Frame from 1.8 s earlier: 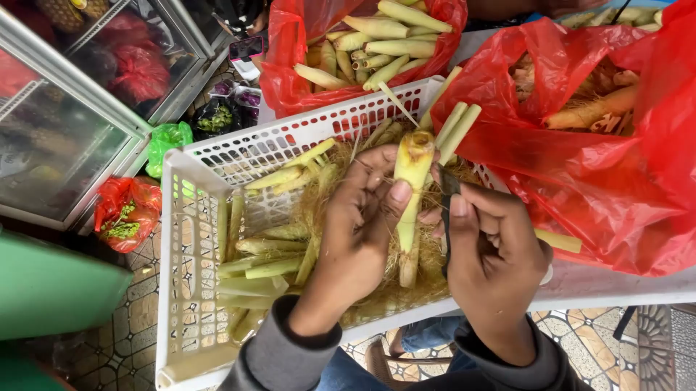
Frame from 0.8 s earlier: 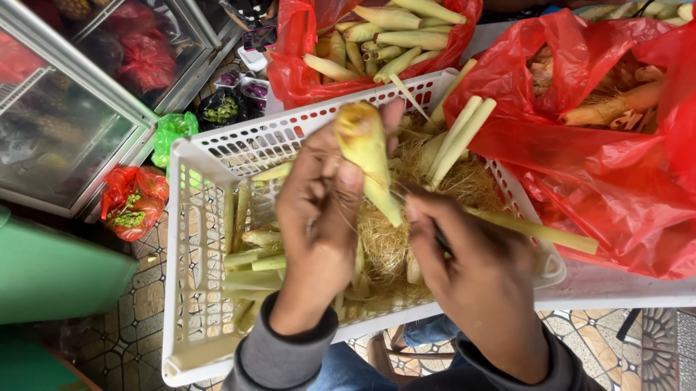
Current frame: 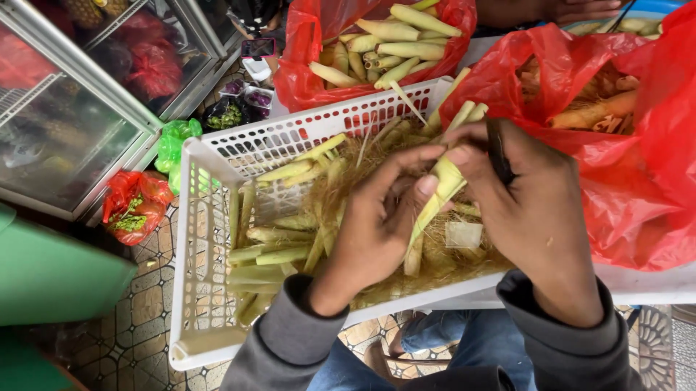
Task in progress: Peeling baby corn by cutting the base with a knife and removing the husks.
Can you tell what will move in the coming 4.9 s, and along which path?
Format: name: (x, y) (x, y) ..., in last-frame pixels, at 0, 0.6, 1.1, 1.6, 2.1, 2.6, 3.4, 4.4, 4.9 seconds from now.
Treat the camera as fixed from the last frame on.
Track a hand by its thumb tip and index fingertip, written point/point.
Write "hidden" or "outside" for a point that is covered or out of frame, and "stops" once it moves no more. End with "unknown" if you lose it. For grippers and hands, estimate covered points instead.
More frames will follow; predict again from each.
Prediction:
black utility knife: (499, 157) (480, 190) (572, 165) (627, 187) (595, 179) (583, 201) (552, 217) hidden hidden
baby corn ear: (439, 193) (424, 180) (495, 170) (623, 132) (518, 169) (515, 186) (520, 156) hidden hidden
left hand: (438, 188)/(445, 151) (400, 168)/(388, 134) (411, 177)/(420, 121) (393, 211)/(403, 168) (497, 211)/(501, 168) (507, 200)/(528, 193) (485, 136)/(479, 90) (272, 196)/(266, 196) (279, 162)/(283, 157)
right hand: (457, 147)/(451, 145) (438, 185)/(423, 151) (532, 161)/(537, 134) (681, 121)/(683, 110) (560, 166)/(565, 142) (561, 179)/(559, 160) (559, 176)/(558, 182) unknown

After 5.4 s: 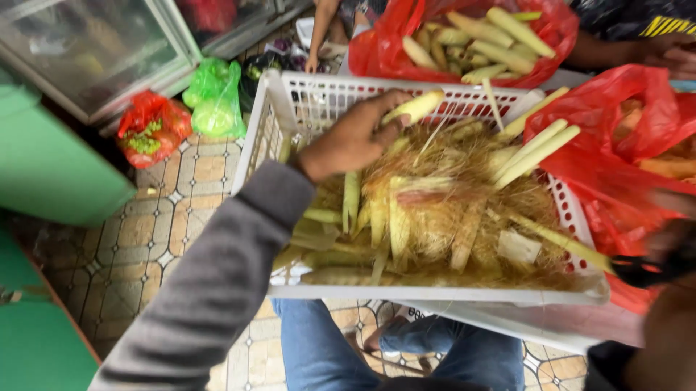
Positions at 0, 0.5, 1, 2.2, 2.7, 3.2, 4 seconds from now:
black utility knife: (647, 269) (539, 211) (521, 210) (522, 203) (517, 202) (519, 203) (514, 210)
baby corn ear: (411, 110) (508, 163) (511, 161) (511, 163) (521, 155) (508, 157) (510, 165)
left hand: (403, 128)/(418, 102) (497, 188)/(499, 161) (492, 193)/(490, 164) (503, 208)/(484, 163) (490, 179)/(496, 186) (469, 158)/(492, 203) (477, 167)/(486, 215)
right hand: (684, 246)/(659, 256) (523, 205)/(527, 193) (516, 214)/(522, 203) (523, 214)/(530, 204) (519, 213)/(528, 209) (522, 216)/(529, 207) (515, 218)/(522, 207)

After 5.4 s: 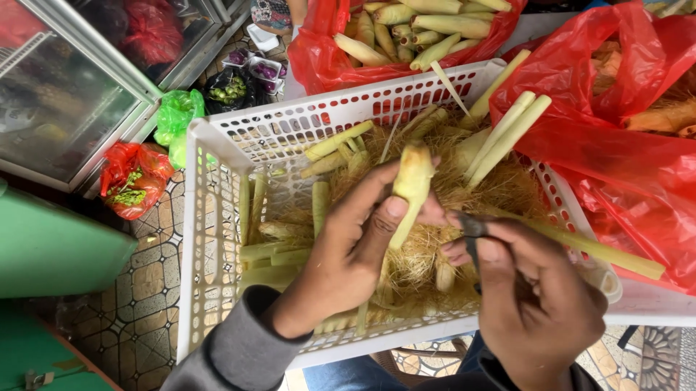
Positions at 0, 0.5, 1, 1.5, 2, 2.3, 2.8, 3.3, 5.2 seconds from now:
black utility knife: (474, 241) (468, 235) (439, 229) (493, 233) (522, 229) (523, 230) (519, 232) (558, 218) hidden
baby corn ear: (410, 190) (411, 189) (303, 147) (431, 216) (444, 217) (444, 216) (443, 214) (487, 172) hidden
left hand: (410, 207)/(432, 168) (407, 211)/(420, 172) (303, 161)/(329, 117) (416, 224)/(433, 198) (402, 205)/(408, 235) (382, 185)/(436, 207) (384, 184)/(382, 226) (395, 194)/(391, 161) (324, 173)/(310, 168)
right hand: (483, 242)/(491, 227) (458, 221)/(465, 205) (416, 221)/(412, 211) (443, 213)/(434, 188) (489, 214)/(471, 186) (489, 217)/(480, 196) (491, 212)/(486, 194) (566, 169)/(561, 158) unknown

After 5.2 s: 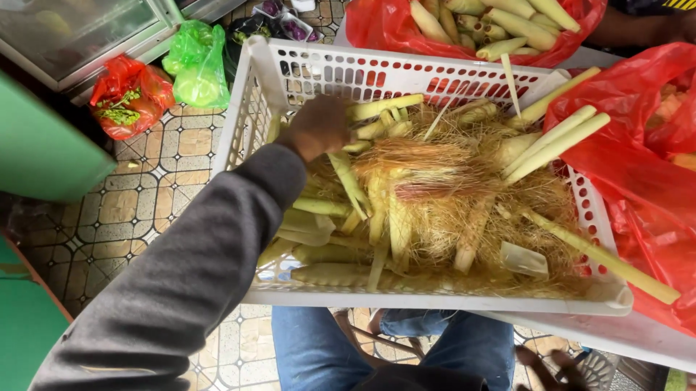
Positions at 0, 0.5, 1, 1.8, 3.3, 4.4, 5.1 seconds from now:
black utility knife: hidden hidden hidden (609, 201) (600, 201) (587, 205) (591, 206)
baby corn ear: (364, 131) (331, 96) (374, 153) (692, 121) (660, 140) (644, 159) (660, 162)
left hand: (360, 138)/(347, 130) (304, 89)/(311, 81) (372, 169)/(381, 153) (595, 178)/(640, 104) (579, 199)/(595, 140) (569, 160)/(583, 155) (582, 175)/(593, 164)

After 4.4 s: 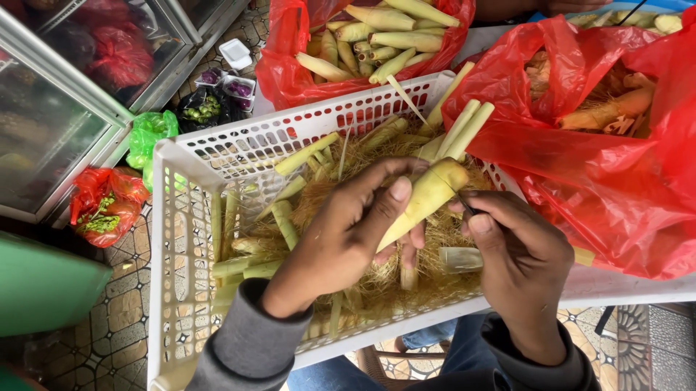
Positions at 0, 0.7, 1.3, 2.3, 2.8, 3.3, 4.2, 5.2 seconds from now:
black utility knife: (470, 209) (467, 212) (473, 214) (462, 208) (471, 222) (441, 213) (469, 251) (456, 209)
baby corn ear: (422, 200) (422, 199) (416, 188) (422, 196) (365, 161) (366, 161) (219, 133) (406, 199)
left hand: (405, 194)/(434, 175) (419, 205)/(446, 180) (433, 212)/(416, 172) (416, 194)/(436, 197) (361, 163)/(372, 128) (365, 170)/(374, 123) (190, 138)/(191, 74) (389, 203)/(395, 208)
right hand: (473, 220)/(471, 198) (468, 222)/(460, 200) (464, 219)/(456, 196) (465, 221)/(460, 194) (484, 221)/(492, 186) (419, 187)/(412, 162) (374, 218)/(366, 216) (426, 195)/(422, 166)

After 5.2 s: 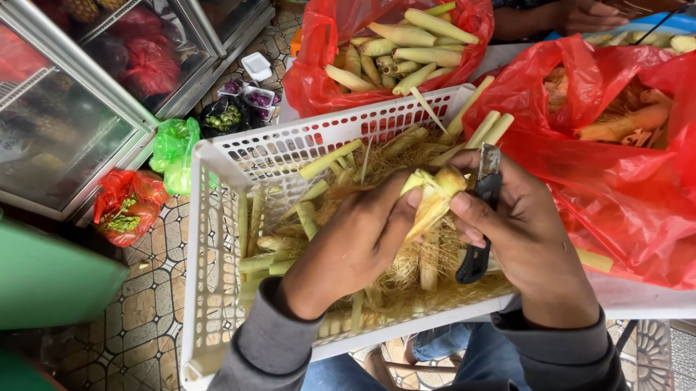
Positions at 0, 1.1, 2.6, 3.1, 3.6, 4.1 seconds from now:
black utility knife: (482, 212) (478, 209) (617, 181) (550, 206) (559, 216) (554, 210)
baby corn ear: (434, 201) (444, 203) (596, 111) (497, 174) (519, 197) (485, 209)
left hand: (420, 203)/(423, 208) (412, 209)/(422, 196) (359, 184)/(381, 223) (471, 259)/(458, 188) (490, 206)/(501, 196) (461, 191)/(478, 192)
right hand: (452, 198)/(448, 170) (464, 202)/(447, 165) (667, 125)/(648, 59) (570, 164)/(564, 156) (541, 200)/(526, 159) (544, 197)/(515, 162)

